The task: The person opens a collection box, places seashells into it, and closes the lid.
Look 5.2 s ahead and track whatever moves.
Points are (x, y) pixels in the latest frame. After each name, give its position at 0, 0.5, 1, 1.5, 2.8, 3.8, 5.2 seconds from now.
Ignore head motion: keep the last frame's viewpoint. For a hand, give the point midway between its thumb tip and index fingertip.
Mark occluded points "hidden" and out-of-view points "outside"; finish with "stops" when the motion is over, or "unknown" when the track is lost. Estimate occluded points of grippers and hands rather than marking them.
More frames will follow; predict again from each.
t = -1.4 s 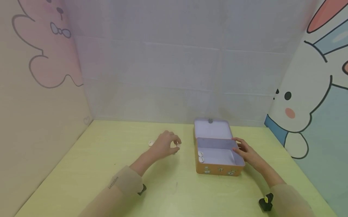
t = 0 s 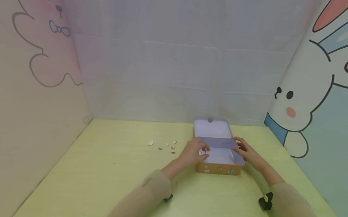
left hand: (208, 153) (210, 153) (206, 149) (198, 147) (156, 142) (151, 142) (155, 140)

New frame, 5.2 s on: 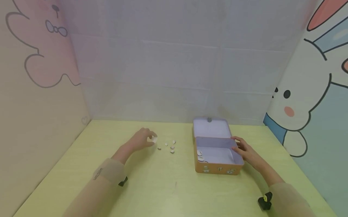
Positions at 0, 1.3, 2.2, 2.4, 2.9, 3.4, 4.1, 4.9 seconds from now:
large white seashell: (154, 140) (174, 138) (197, 140) (201, 142) (206, 147) (205, 150) (204, 154) (204, 154)
left hand: (154, 141) (175, 138) (197, 140) (202, 142) (206, 148) (207, 148) (200, 144) (178, 136)

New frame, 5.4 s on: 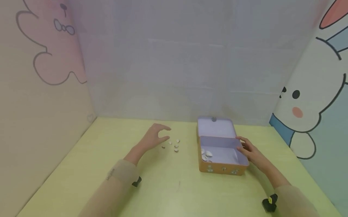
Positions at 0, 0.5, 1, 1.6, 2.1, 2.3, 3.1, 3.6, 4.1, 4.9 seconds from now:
small dark-edged seashell: (163, 147) (163, 147) (163, 147) (164, 147) (163, 149) (164, 148) (171, 144) (182, 143) (195, 142) (215, 152)
left hand: (169, 134) (163, 139) (163, 146) (163, 148) (162, 149) (162, 148) (170, 145) (181, 144) (195, 143) (215, 153)

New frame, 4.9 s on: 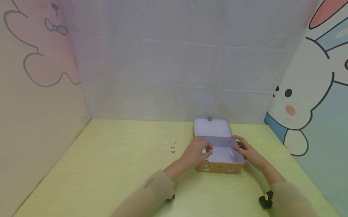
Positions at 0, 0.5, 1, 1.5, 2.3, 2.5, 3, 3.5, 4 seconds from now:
left hand: (212, 152) (212, 155) (206, 149) (192, 143) (169, 141) (168, 142) (165, 143) stops

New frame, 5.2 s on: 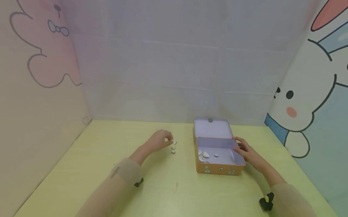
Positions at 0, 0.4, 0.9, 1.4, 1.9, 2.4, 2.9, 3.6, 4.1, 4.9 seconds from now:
tiny white seashell: (173, 140) (179, 140) (189, 141) (202, 146) (210, 150) (214, 154) hidden hidden hidden hidden
left hand: (172, 142) (178, 142) (188, 143) (201, 147) (209, 152) (213, 155) (208, 152) (190, 147) (180, 146) (174, 152)

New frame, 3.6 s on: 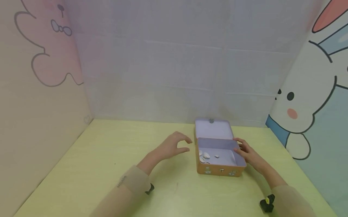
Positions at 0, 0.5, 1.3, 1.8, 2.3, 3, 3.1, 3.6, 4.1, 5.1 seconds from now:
small ridged white seashell: (173, 152) (173, 152) (173, 152) (175, 152) (176, 153) (177, 149) (178, 148) (184, 146) (194, 147) hidden
left hand: (189, 147) (180, 146) (174, 152) (174, 154) (175, 155) (176, 151) (177, 150) (183, 148) (193, 149) (207, 152)

